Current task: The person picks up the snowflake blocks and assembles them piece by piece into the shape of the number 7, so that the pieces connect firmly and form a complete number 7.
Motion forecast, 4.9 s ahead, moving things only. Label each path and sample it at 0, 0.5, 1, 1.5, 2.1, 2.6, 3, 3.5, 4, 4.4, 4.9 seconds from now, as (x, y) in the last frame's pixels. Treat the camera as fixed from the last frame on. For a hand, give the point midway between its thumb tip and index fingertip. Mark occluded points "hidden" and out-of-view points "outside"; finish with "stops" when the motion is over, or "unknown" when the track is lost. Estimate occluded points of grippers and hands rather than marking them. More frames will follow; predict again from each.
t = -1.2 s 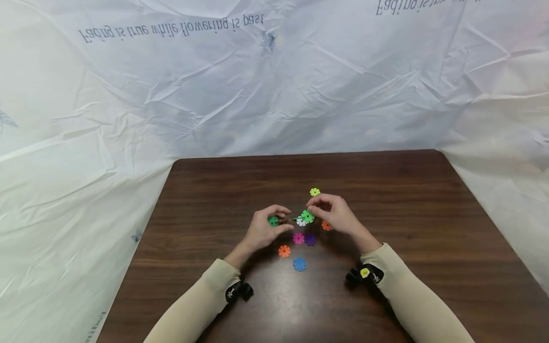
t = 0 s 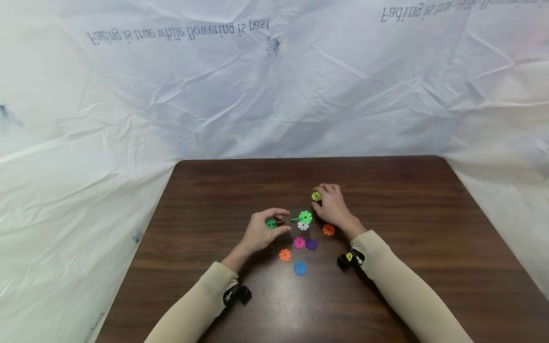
yellow snowflake block: (317, 196) (317, 196) (316, 197) (317, 202) (318, 203) (315, 206) (316, 208) (318, 211) stops
right hand: (315, 198) (315, 197) (317, 196) (320, 203) (317, 204) (314, 207) (316, 209) (318, 212) stops

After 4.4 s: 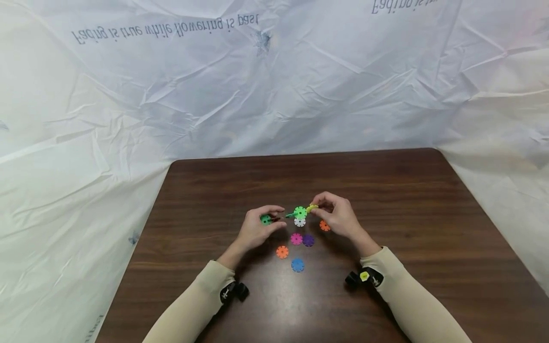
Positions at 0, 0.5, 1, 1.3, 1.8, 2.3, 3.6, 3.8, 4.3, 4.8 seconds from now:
right hand: (314, 210) (313, 210) (315, 214) (314, 215) (315, 216) (311, 216) (323, 225) stops

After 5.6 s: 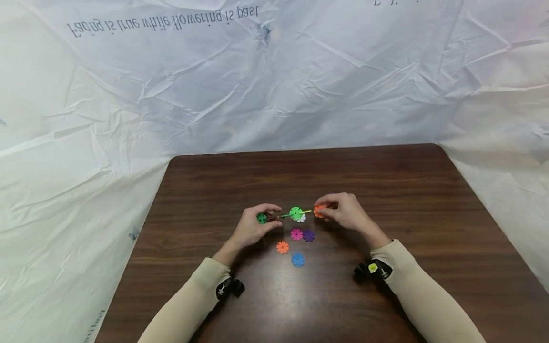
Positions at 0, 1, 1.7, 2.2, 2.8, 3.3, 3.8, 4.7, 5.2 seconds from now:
green and brown snowflake block chain: (279, 216) (277, 215) (277, 215) (277, 215) (278, 216) (282, 221) (277, 232) (271, 238) (269, 236)
yellow snowflake block: (306, 212) (304, 211) (303, 212) (304, 212) (305, 212) (305, 213) (300, 219) (290, 221) (286, 214)
orange snowflake block: (320, 211) (315, 207) (313, 209) (312, 210) (312, 210) (312, 209) (308, 215) (298, 215) (292, 207)
right hand: (319, 211) (316, 206) (314, 209) (314, 210) (315, 208) (314, 207) (308, 212) (302, 211) (294, 229)

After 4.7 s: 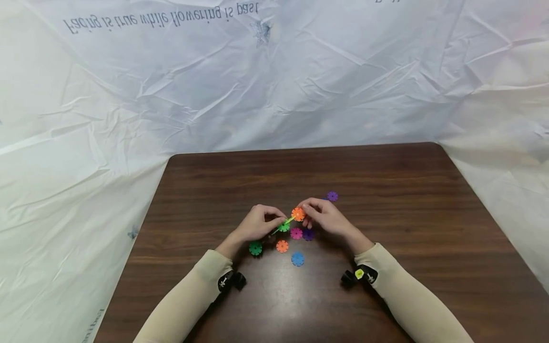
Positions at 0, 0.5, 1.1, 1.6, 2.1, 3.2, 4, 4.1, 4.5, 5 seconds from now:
orange snowflake block: (298, 214) (291, 206) (288, 206) (288, 206) (288, 208) (290, 210) (291, 213) stops
orange snowflake block: (282, 246) (282, 246) (282, 246) (282, 246) (288, 241) (305, 209) stops
left hand: (288, 222) (283, 216) (279, 215) (279, 216) (280, 218) (281, 221) stops
right hand: (302, 210) (293, 228) (278, 248) (278, 249) (285, 242) (305, 211) stops

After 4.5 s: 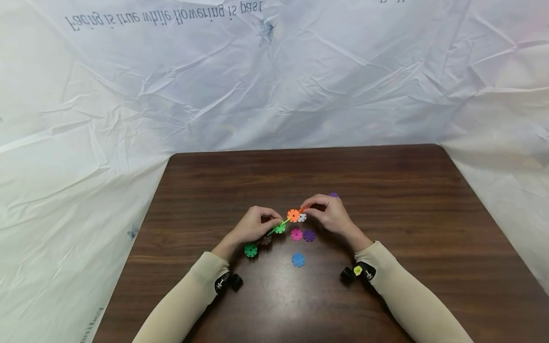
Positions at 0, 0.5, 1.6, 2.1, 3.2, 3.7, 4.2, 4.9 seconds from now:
right hand: (305, 210) (304, 212) (301, 218) (304, 210) (323, 204) (324, 203) (323, 204) (316, 201)

